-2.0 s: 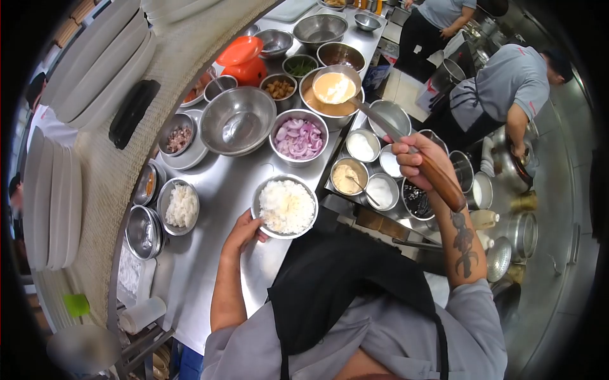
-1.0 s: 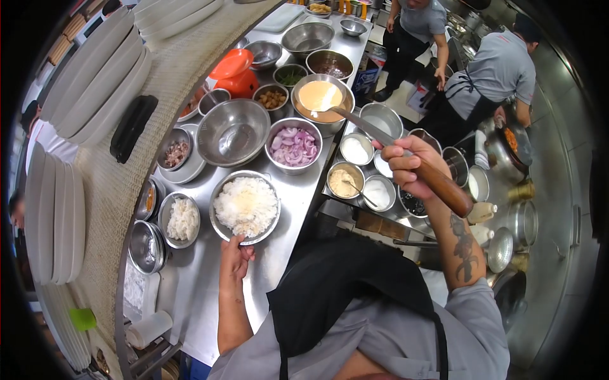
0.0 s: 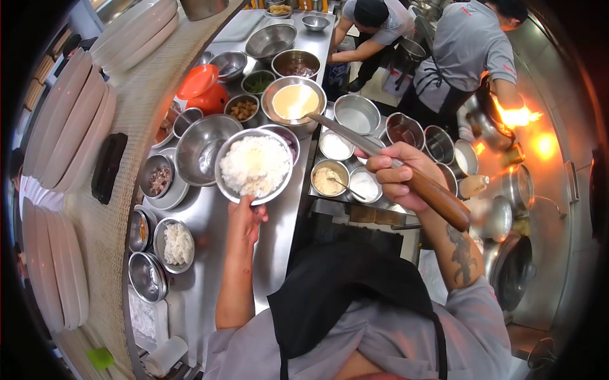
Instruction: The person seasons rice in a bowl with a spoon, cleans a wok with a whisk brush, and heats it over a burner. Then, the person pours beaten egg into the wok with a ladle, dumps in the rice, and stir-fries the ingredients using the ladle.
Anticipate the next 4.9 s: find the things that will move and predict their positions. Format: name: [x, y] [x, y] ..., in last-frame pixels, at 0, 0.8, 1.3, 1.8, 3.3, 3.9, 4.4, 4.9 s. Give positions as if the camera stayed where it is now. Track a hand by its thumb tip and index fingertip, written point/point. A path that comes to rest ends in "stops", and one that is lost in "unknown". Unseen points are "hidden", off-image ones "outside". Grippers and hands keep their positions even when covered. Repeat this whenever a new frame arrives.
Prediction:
long steel ladle with wooden handle: [362, 142] [511, 242] [535, 316] [527, 312] [512, 298] [510, 302] [506, 301] [512, 302]
steel rice bowl: [253, 166] [416, 163] [505, 240] [518, 253] [510, 245] stops
left hand: [252, 195]/[257, 189] [406, 182]/[407, 180] [495, 251]/[494, 247] [510, 257]/[510, 258] [503, 254]/[500, 252] [503, 255]/[500, 253] [504, 253]/[501, 249] [505, 250]/[502, 247]
right hand: [388, 150]/[367, 153] [521, 268]/[510, 258] [532, 330]/[530, 322] [525, 322]/[524, 313] [503, 305]/[503, 303] [500, 309]/[500, 308] [495, 313]/[498, 312] [501, 315]/[505, 312]

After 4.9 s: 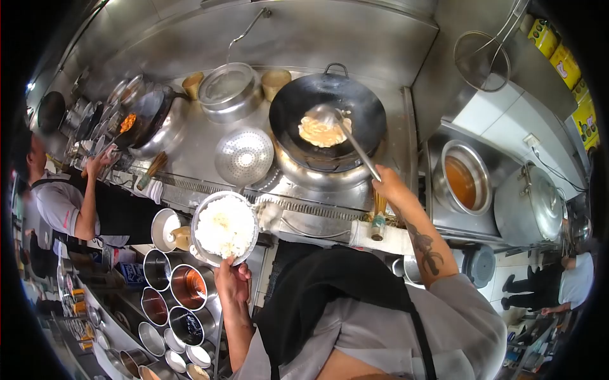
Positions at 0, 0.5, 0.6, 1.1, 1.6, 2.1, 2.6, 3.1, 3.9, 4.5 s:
long steel ladle with wooden handle: [360, 152] [345, 146] [346, 154] [351, 162] [355, 157] [337, 157] [339, 165] [356, 165] [343, 162] [358, 154]
steel rice bowl: [225, 228] [225, 218] [224, 216] [218, 212] [218, 211] [224, 208] [221, 215] [220, 217] [225, 213] [227, 212]
left hand: [230, 257]/[230, 250] [227, 248]/[228, 242] [226, 246]/[227, 239] [219, 241]/[221, 234] [216, 239]/[218, 232] [220, 236]/[224, 229] [219, 242]/[222, 235] [217, 245]/[221, 239] [221, 242]/[225, 235] [223, 241]/[226, 233]
right hand: [374, 181]/[373, 166] [352, 169]/[352, 172] [356, 175]/[355, 177] [361, 184]/[359, 188] [359, 184]/[359, 184] [340, 181]/[341, 182] [345, 188]/[345, 192] [359, 185]/[360, 185] [350, 188]/[351, 188] [359, 176]/[362, 176]

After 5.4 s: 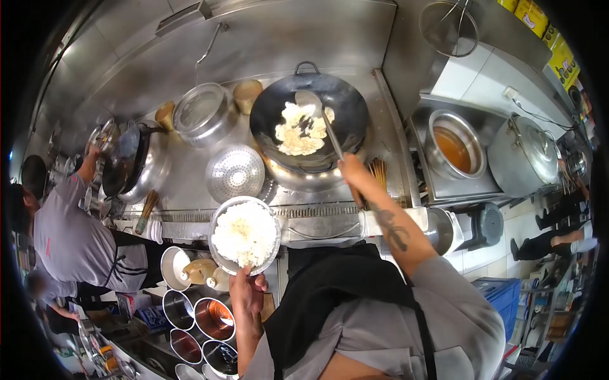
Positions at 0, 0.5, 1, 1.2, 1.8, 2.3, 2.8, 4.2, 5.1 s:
long steel ladle with wooden handle: [334, 141] [350, 143] [347, 149] [333, 163] [344, 152] [331, 159] [342, 157] [362, 140] [373, 127]
steel rice bowl: [245, 236] [246, 237] [241, 240] [240, 242] [236, 244] [242, 233] [254, 225] [283, 231] [285, 107]
left hand: [247, 266]/[250, 258] [249, 265]/[251, 258] [245, 269]/[249, 261] [243, 271]/[245, 263] [240, 273]/[242, 265] [243, 262]/[247, 256] [251, 253]/[256, 249] [287, 262]/[287, 255] [275, 130]/[272, 123]
right hand: [338, 163]/[340, 165] [355, 166]/[358, 164] [349, 169]/[352, 169] [347, 178]/[345, 182] [354, 171]/[354, 171] [350, 178]/[350, 183] [350, 177]/[351, 181] [374, 157]/[375, 157] [389, 166]/[392, 156]

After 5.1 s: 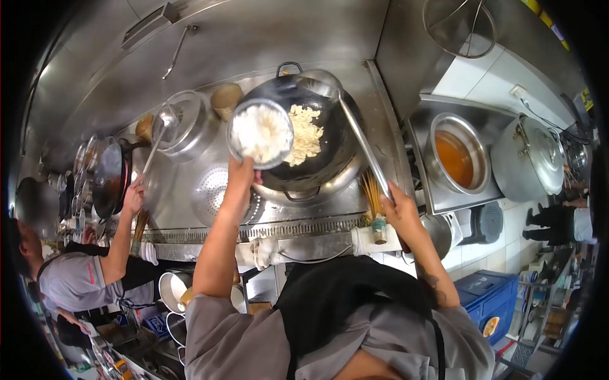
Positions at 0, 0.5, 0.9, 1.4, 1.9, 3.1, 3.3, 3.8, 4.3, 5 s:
long steel ladle with wooden handle: [366, 150] [376, 163] [369, 125] [349, 167] [353, 147] hidden hidden [311, 204] [332, 176] [358, 178]
steel rice bowl: [260, 134] [269, 94] [219, 121] [224, 252] [244, 346] outside outside outside outside hidden
steel rice bowl: hidden hidden hidden hidden hidden outside outside outside outside [242, 344]
left hand: [252, 159]/[248, 148] [267, 116]/[256, 92] [220, 151]/[213, 139] [238, 282]/[239, 277] [269, 363]/[270, 358] outside outside outside outside [264, 360]/[263, 354]
right hand: [384, 198]/[387, 184] [378, 211]/[378, 200] [388, 195]/[392, 171] [385, 192]/[383, 175] [382, 177]/[378, 162] [334, 222]/[332, 215] [340, 225]/[338, 219] [356, 227]/[354, 223] [352, 188]/[348, 185] [384, 191]/[377, 176]

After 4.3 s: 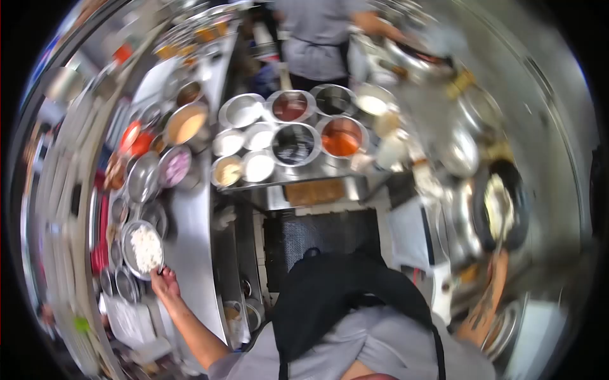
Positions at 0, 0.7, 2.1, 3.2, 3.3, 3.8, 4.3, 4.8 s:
long steel ladle with wooden handle: [501, 236] [504, 253] [519, 238] [508, 247] [512, 248] [510, 242] [516, 255] [527, 249]
steel rice bowl: [143, 250] [432, 171] [487, 160] [523, 160] [524, 159] [526, 158] [528, 193] [534, 189]
left hand: [156, 266]/[158, 266] [413, 191]/[411, 190] [469, 161]/[467, 165] [508, 160]/[507, 163] [510, 159]/[509, 162] [512, 157]/[511, 161] [513, 188]/[523, 179] [519, 187]/[528, 175]
right hand: [496, 251]/[494, 249] [499, 273]/[503, 267] [508, 258]/[511, 257] [501, 265]/[500, 264] [503, 266]/[502, 263] [501, 261]/[499, 259] [503, 269]/[502, 266] [521, 261]/[516, 259]

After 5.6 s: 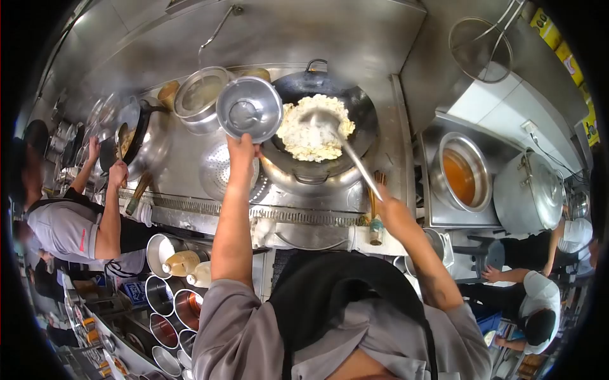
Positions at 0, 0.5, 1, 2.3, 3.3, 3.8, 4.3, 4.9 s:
long steel ladle with wooden handle: [360, 166] [360, 149] [363, 163] [339, 190] [355, 156] [358, 129] [360, 136] [346, 155]
steel rice bowl: [249, 109] [256, 156] [232, 268] outside outside hidden hidden hidden
white cloth: [263, 231] [263, 231] [263, 231] [263, 231] [263, 231] [263, 231] [258, 223] [246, 191]
left hand: [249, 135]/[247, 126] [255, 181]/[260, 181] [241, 287]/[245, 281] outside outside [264, 309]/[238, 301] [267, 237]/[248, 218] [229, 184]/[258, 175]
right hand: [382, 203]/[383, 187] [381, 180]/[381, 168] [390, 192]/[387, 178] [309, 223]/[311, 223] [368, 175]/[365, 164] [380, 167]/[379, 151] [380, 177]/[381, 161] [366, 189]/[370, 177]

